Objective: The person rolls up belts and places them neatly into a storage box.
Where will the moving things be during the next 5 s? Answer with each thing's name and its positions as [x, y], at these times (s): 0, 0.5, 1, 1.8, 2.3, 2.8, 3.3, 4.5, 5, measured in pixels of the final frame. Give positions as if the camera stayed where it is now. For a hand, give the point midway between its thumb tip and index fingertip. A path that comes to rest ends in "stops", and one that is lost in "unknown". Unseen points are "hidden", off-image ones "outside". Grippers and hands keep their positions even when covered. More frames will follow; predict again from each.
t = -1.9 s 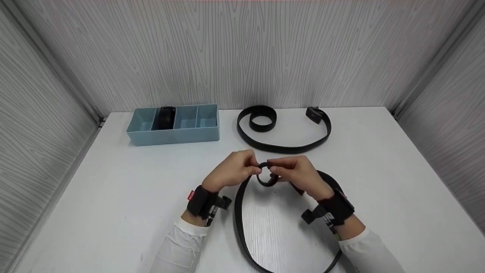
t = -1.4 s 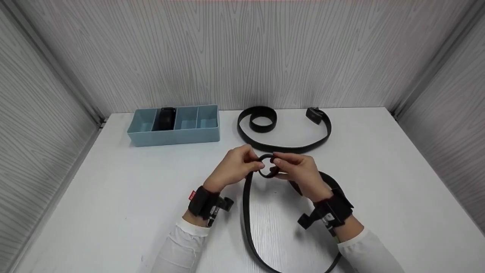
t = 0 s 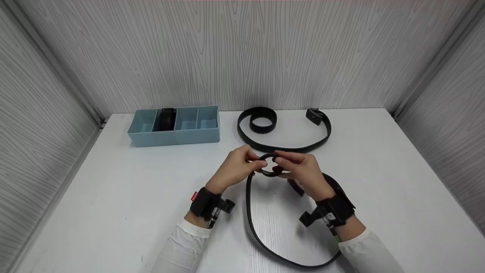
black belt with silver buckle: [271, 175] [269, 185] [270, 176] [269, 178] [269, 186] [269, 178] [269, 187] [269, 181] [268, 186]
right hand: [272, 152] [269, 160] [272, 154] [270, 156] [268, 161] [271, 154] [267, 161] [270, 155] [268, 159]

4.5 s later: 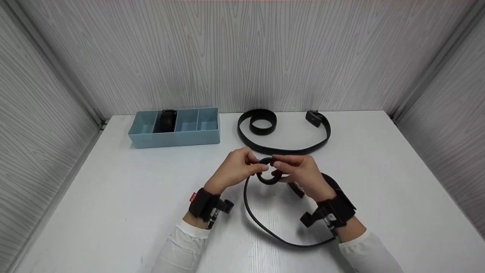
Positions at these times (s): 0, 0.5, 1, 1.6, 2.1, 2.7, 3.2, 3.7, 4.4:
black belt with silver buckle: [269, 182] [268, 188] [270, 181] [268, 189] [270, 182] [269, 186] [269, 184] [269, 186] [269, 194]
right hand: [270, 157] [268, 161] [271, 156] [268, 163] [270, 156] [268, 160] [270, 158] [268, 160] [266, 167]

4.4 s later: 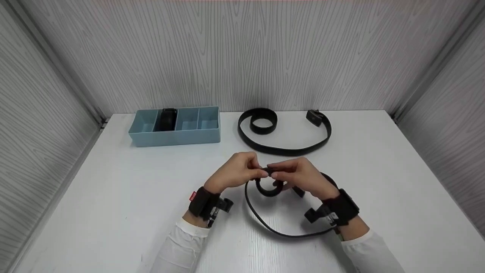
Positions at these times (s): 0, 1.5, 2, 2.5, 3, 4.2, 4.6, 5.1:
black belt with silver buckle: [269, 193] [269, 184] [268, 189] [268, 184] [267, 187] [268, 182] [266, 191] [268, 182]
left hand: [260, 170] [258, 160] [260, 164] [258, 161] [259, 162] [259, 158] [261, 166] [258, 158]
right hand: [267, 166] [270, 157] [268, 161] [269, 158] [268, 160] [271, 156] [267, 164] [269, 157]

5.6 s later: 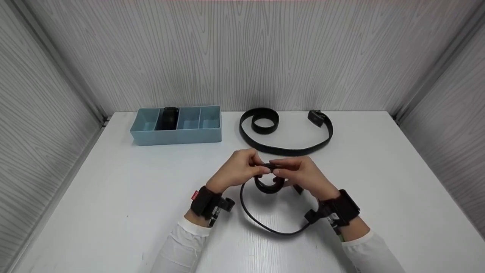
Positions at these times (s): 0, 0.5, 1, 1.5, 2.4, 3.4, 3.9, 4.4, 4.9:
right hand: [269, 162] [273, 154] [271, 159] [272, 157] [273, 157] [272, 159] [274, 154] [272, 159] [274, 153]

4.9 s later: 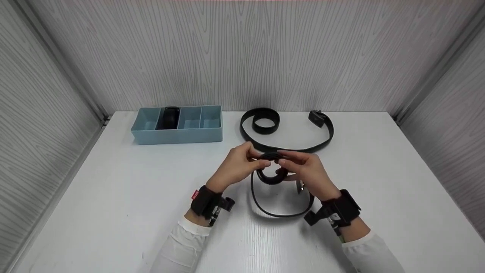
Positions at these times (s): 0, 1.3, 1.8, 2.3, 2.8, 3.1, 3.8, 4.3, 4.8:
black belt with silver buckle: [272, 181] [271, 192] [272, 184] [271, 193] [273, 184] [273, 194] [272, 187] stops
right hand: [275, 153] [272, 162] [275, 154] [272, 163] [275, 155] [272, 163] [274, 158] stops

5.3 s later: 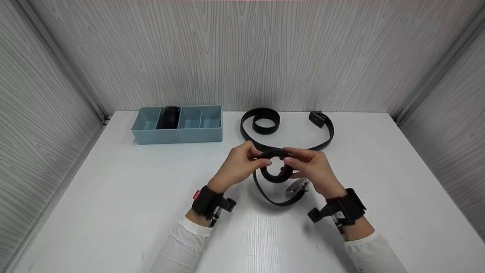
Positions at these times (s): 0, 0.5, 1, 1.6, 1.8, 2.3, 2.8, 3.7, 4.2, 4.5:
black belt with silver buckle: [276, 180] [274, 190] [274, 182] [273, 191] [273, 187] [271, 182] [271, 190] [273, 191] [271, 183] [270, 191]
right hand: [280, 151] [276, 159] [278, 153] [274, 162] [275, 159] [276, 155] [274, 160] [275, 161] [276, 154] [274, 161]

